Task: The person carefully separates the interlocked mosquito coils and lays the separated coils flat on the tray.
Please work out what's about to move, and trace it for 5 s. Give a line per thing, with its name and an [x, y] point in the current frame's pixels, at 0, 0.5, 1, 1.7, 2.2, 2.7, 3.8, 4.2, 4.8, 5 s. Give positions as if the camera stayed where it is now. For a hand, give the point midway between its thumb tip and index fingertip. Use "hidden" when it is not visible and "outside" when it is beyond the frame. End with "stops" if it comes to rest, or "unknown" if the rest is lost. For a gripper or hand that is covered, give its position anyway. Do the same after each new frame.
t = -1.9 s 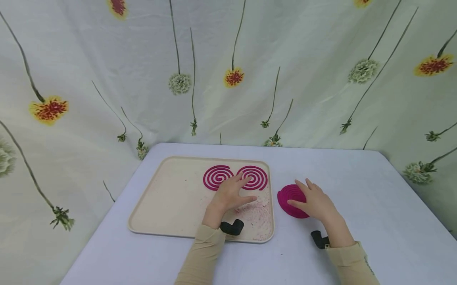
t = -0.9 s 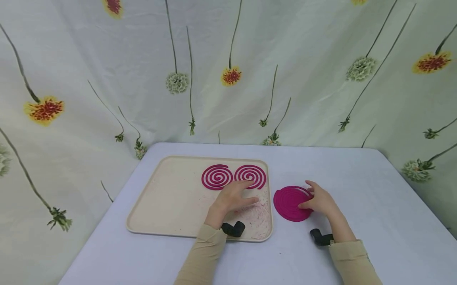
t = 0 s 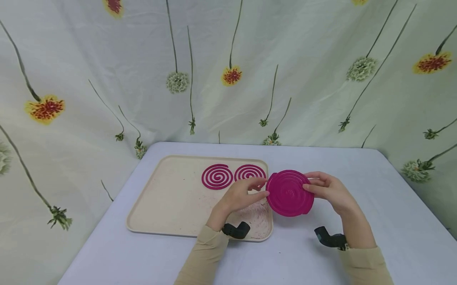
magenta spiral mosquito coil: [290, 193] [281, 180] [280, 180] [274, 180] [275, 185] [271, 188] [255, 199] [255, 204] [271, 172] [272, 172]
magenta spiral mosquito coil: [290, 193] [281, 180] [280, 180] [275, 180] [276, 185] [276, 188] [280, 202] [282, 204] [283, 170] [284, 170]
left hand: [258, 187] [252, 176] [257, 177] [261, 179] [263, 184] [260, 180] [241, 178] [242, 189] [251, 171] [252, 171]
right hand: [294, 180] [290, 173] [271, 181] [267, 179] [266, 182] [267, 182] [277, 196] [279, 196] [286, 169] [286, 171]

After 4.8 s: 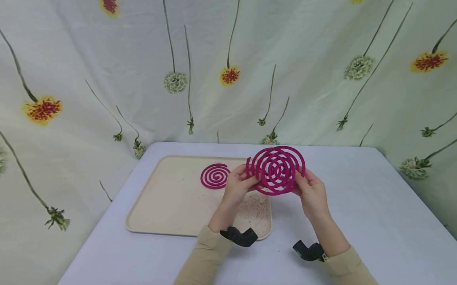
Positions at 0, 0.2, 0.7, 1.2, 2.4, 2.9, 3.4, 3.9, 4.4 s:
magenta spiral mosquito coil: [270, 171] [271, 171] [271, 215] [269, 204] [268, 208] [266, 174] [267, 205] [268, 174] [263, 194]
magenta spiral mosquito coil: [281, 169] [282, 169] [281, 210] [282, 198] [292, 206] [286, 175] [287, 205] [287, 178] [283, 201]
left hand: [250, 170] [251, 170] [251, 196] [250, 187] [251, 190] [242, 169] [250, 186] [246, 166] [248, 177]
right hand: [285, 168] [285, 170] [280, 203] [281, 191] [286, 199] [285, 173] [281, 198] [283, 176] [279, 188]

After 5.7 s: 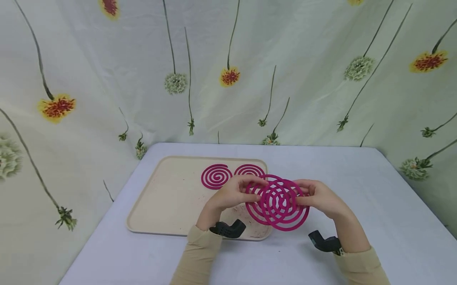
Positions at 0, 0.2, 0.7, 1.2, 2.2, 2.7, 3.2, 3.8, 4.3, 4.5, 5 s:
magenta spiral mosquito coil: [268, 199] [270, 194] [267, 172] [265, 205] [264, 186] [267, 196] [266, 177] [262, 199] [262, 183] [262, 178] [260, 194]
magenta spiral mosquito coil: [286, 205] [286, 200] [284, 178] [287, 207] [287, 190] [288, 204] [294, 171] [291, 192] [293, 180] [295, 174] [293, 189]
left hand: [255, 189] [255, 184] [248, 164] [251, 193] [248, 176] [254, 185] [249, 170] [249, 192] [248, 174] [246, 172] [250, 184]
right hand: [281, 192] [281, 191] [282, 172] [279, 196] [282, 182] [284, 196] [292, 170] [286, 189] [286, 179] [286, 175] [282, 191]

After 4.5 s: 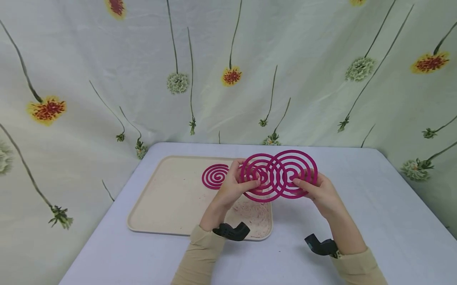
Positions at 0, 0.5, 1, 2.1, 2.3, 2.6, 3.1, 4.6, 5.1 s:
magenta spiral mosquito coil: [262, 177] [260, 193] [257, 198] [260, 194] [259, 187] [258, 176] [261, 177] [233, 177] [220, 180]
magenta spiral mosquito coil: [294, 174] [292, 188] [289, 199] [295, 187] [293, 189] [292, 183] [293, 178] [277, 183] [263, 187]
left hand: [246, 172] [250, 184] [247, 187] [247, 187] [247, 184] [248, 174] [249, 175] [215, 166] [204, 170]
right hand: [286, 175] [282, 190] [281, 191] [289, 178] [288, 182] [287, 177] [288, 172] [286, 170] [271, 183]

